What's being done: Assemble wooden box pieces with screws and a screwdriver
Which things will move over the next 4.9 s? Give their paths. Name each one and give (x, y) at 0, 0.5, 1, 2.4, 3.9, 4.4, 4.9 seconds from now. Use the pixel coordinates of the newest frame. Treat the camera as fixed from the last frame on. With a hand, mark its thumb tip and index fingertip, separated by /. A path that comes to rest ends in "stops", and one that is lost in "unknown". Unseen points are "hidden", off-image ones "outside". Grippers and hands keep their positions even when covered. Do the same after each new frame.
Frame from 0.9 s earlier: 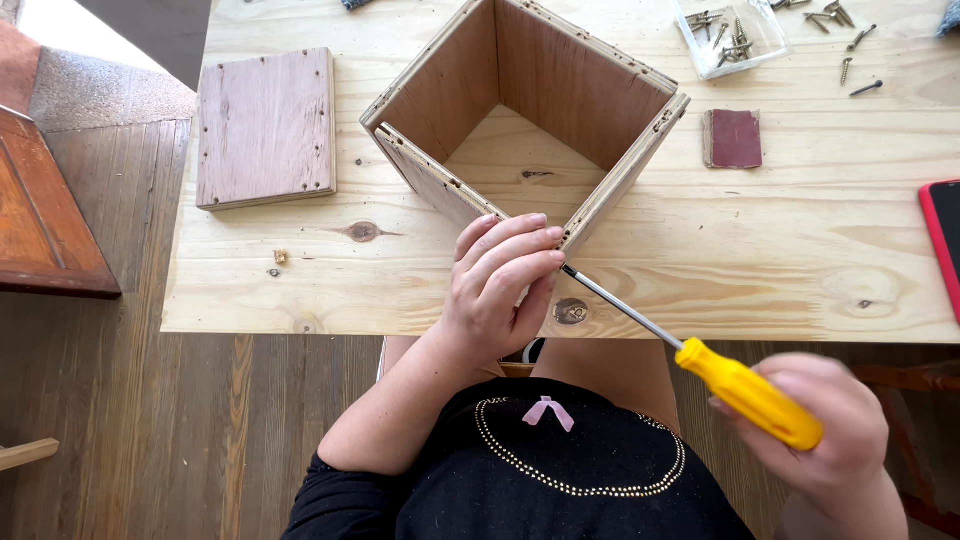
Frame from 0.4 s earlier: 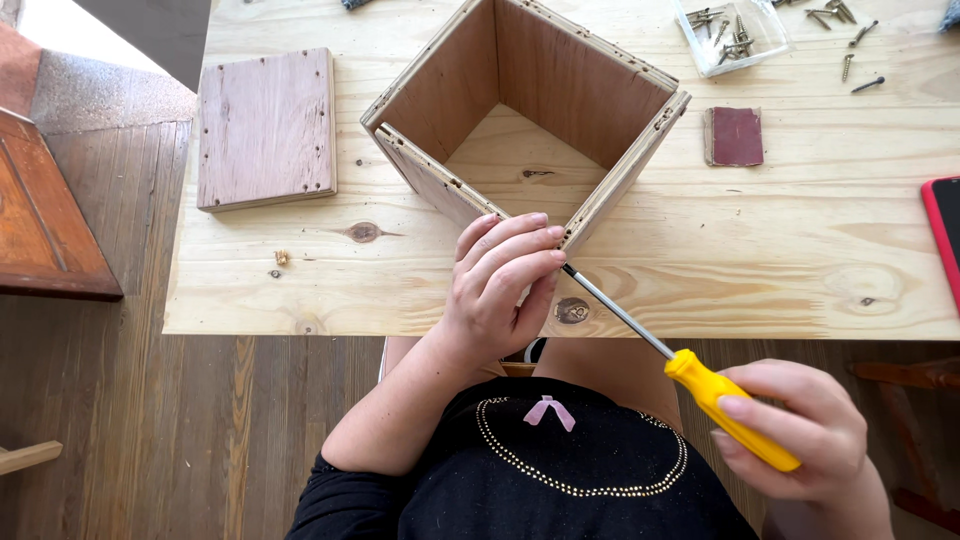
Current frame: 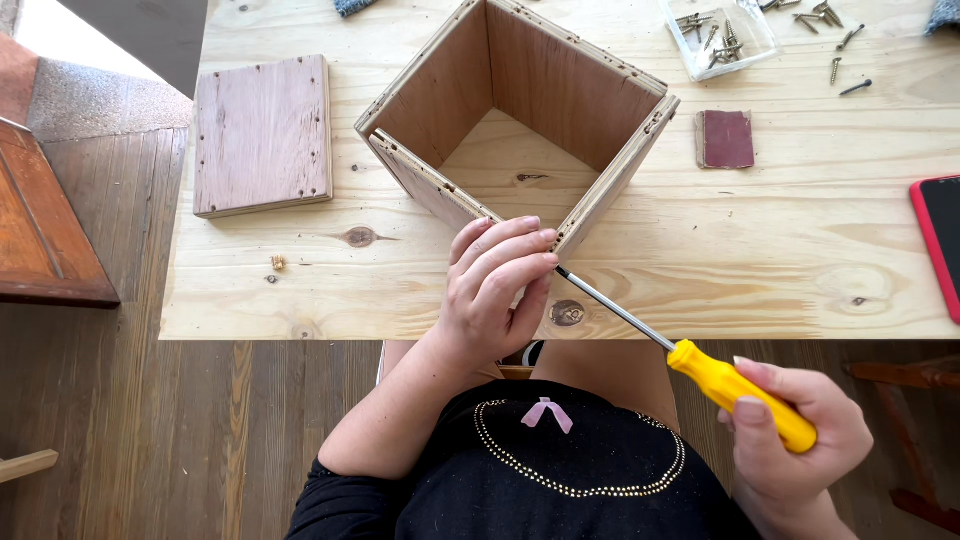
yellow-handled screwdriver: (690, 359) (749, 247) (725, 222) (725, 222) (724, 312) (670, 362) (666, 358)
left hand: (538, 270)/(551, 262) (555, 274)/(557, 262) (558, 275)/(559, 269) (558, 274)/(564, 267) (544, 276)/(552, 273) stops
right hand: (746, 389)/(755, 370) (745, 287)/(754, 259) (732, 42)/(735, 26) (562, 303)/(577, 305) (727, 338)/(754, 318) (673, 390)/(682, 360) (670, 385)/(680, 357)

